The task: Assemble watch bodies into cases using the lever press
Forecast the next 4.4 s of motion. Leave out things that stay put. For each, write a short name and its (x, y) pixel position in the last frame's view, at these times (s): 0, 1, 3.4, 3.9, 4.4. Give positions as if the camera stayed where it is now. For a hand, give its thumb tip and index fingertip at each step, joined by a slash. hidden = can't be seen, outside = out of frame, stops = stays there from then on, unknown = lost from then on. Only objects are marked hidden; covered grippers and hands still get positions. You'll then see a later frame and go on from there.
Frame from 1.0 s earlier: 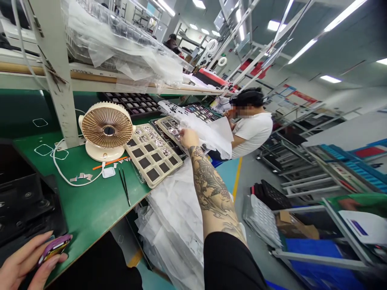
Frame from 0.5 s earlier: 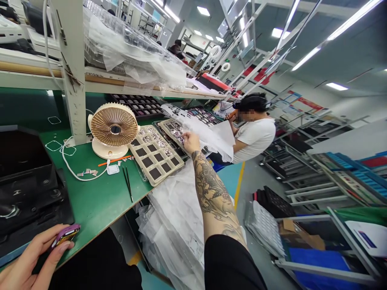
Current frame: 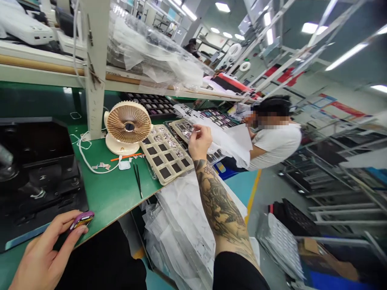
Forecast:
purple watch case: hidden (76, 224) hidden hidden (75, 213)
right hand: (196, 131)/(192, 127) (80, 212)/(80, 209) (227, 195)/(231, 193) (225, 193)/(228, 192) (201, 201)/(200, 195)

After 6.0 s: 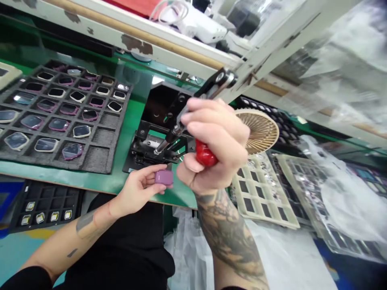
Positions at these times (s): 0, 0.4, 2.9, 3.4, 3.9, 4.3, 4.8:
red-handled press lever: (206, 147) (238, 27) (221, 149) (150, 162) stops
purple watch case: (164, 178) (144, 181) hidden hidden hidden hidden hidden
purple watch case: (73, 151) (73, 151) (73, 151) (101, 159) (129, 167) (151, 174) (152, 174)
black tweezers: hidden hidden hidden (216, 184) (214, 197) (187, 191) (181, 181)
purple watch back cover: (164, 176) (144, 180) hidden hidden hidden hidden hidden
left hand: (168, 187)/(168, 169) (151, 191)/(148, 176) (87, 122)/(85, 124) unknown
right hand: (208, 165)/(188, 124) (194, 172)/(203, 151) (209, 172)/(216, 163) (211, 188)/(216, 179) (205, 194)/(209, 186) (175, 187)/(176, 184) (174, 184)/(170, 181)

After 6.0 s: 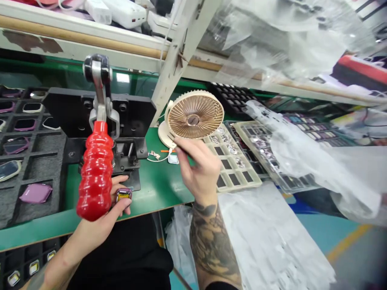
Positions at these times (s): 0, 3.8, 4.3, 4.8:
purple watch case: (124, 195) (127, 188) (120, 194) (123, 212)
left hand: (127, 195)/(126, 181) (130, 194)/(131, 176) (125, 200)/(121, 191) (128, 219)/(132, 208)

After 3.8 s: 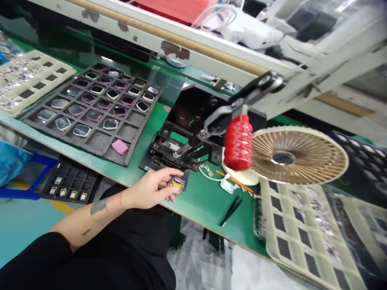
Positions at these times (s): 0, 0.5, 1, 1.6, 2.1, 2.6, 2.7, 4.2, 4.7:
purple watch case: (177, 184) (173, 187) (170, 204) (176, 184) (176, 184) (177, 179) (177, 187) (176, 180) (173, 181)
purple watch back cover: hidden hidden (195, 203) (196, 195) (177, 182) (202, 191) (202, 198) (176, 178) (173, 178)
left hand: (181, 190)/(185, 176) (176, 192)/(173, 183) (170, 209)/(175, 203) (182, 186)/(184, 174) (174, 188)/(184, 169) (176, 182)/(182, 171) (177, 188)/(184, 183) (172, 179)/(180, 172) (170, 181)/(177, 172)

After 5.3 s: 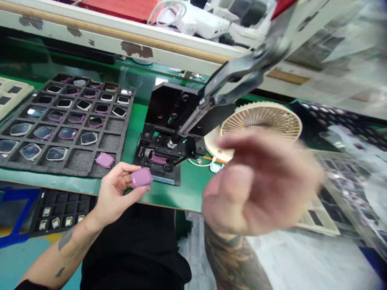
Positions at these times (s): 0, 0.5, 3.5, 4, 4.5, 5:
purple watch case: (141, 178) (147, 175) (183, 198) (196, 194) (196, 193) (185, 190)
purple watch back cover: (141, 176) (147, 174) (183, 197) (197, 194) (196, 193) (185, 189)
left hand: (147, 187)/(140, 172) (152, 181)/(151, 162) (189, 198)/(183, 189) (200, 195)/(197, 188) (196, 193)/(194, 183) (192, 192)/(185, 175)
right hand: (214, 168)/(217, 137) (182, 187)/(178, 179) (299, 251)/(300, 242) (213, 204)/(208, 203) (213, 204)/(205, 207) (194, 200)/(194, 201)

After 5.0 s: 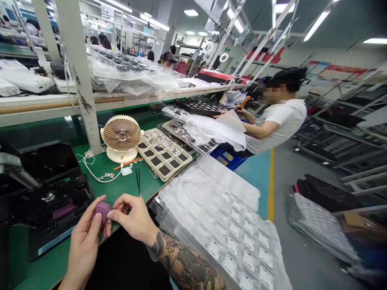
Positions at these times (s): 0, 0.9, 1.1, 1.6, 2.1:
purple watch case: (64, 211) (64, 211) (64, 211) (66, 210) (93, 208)
purple watch case: (103, 212) (64, 240) (58, 232) (42, 252) hidden
purple watch back cover: (103, 211) (64, 239) (57, 231) (42, 251) hidden
left hand: (105, 210)/(104, 197) (71, 239)/(63, 229) (61, 239)/(57, 225) (48, 253)/(39, 237) (71, 214)/(79, 204)
right hand: (107, 216)/(117, 213) outside outside (75, 209)/(62, 205) (102, 212)/(93, 199)

